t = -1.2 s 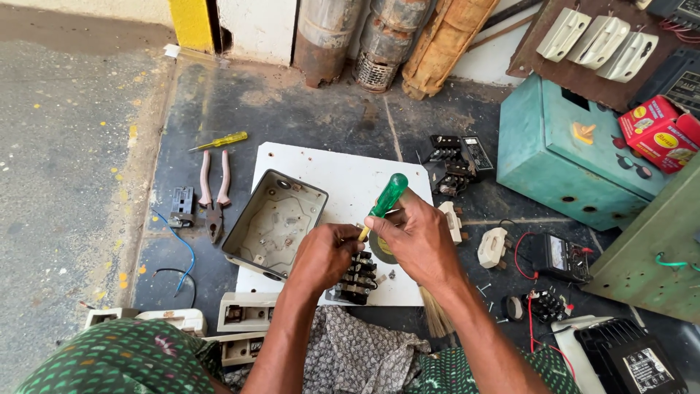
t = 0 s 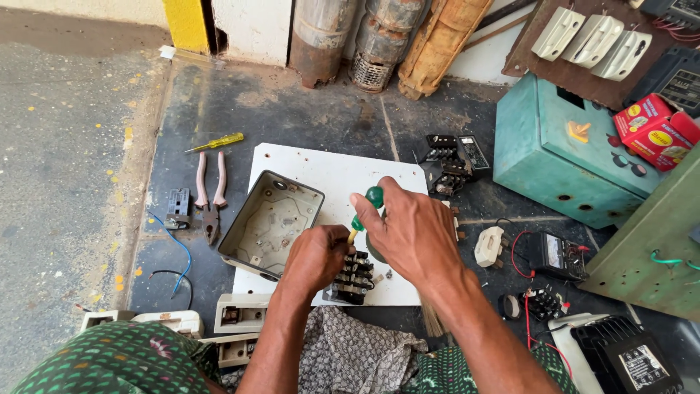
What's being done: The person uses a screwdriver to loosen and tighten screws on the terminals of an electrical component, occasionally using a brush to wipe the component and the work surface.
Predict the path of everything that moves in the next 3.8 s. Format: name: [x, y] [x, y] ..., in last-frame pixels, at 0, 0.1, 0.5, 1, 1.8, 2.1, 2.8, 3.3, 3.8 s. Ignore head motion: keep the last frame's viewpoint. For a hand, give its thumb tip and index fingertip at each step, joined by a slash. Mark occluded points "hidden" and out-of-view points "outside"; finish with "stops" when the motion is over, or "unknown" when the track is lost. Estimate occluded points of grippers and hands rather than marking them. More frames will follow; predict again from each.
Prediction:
green-handled screwdriver: [362, 217] [360, 221] [361, 231] [363, 228] [373, 224] [373, 227] [374, 234] [387, 234] [433, 225]
left hand: [340, 248]/[354, 241] [341, 249]/[355, 240] [359, 245]/[365, 238] [350, 244]/[363, 236] [360, 245]/[364, 241] [360, 247]/[368, 239] [356, 247]/[362, 232] [340, 256]/[339, 253] [334, 258]/[339, 266]
right hand: [355, 205]/[380, 206] [357, 210]/[373, 209] [364, 211]/[377, 214] [367, 220]/[359, 215] [367, 224]/[377, 212] [374, 233]/[377, 212] [380, 218]/[393, 219] [394, 217]/[402, 216] [457, 220]/[458, 218]

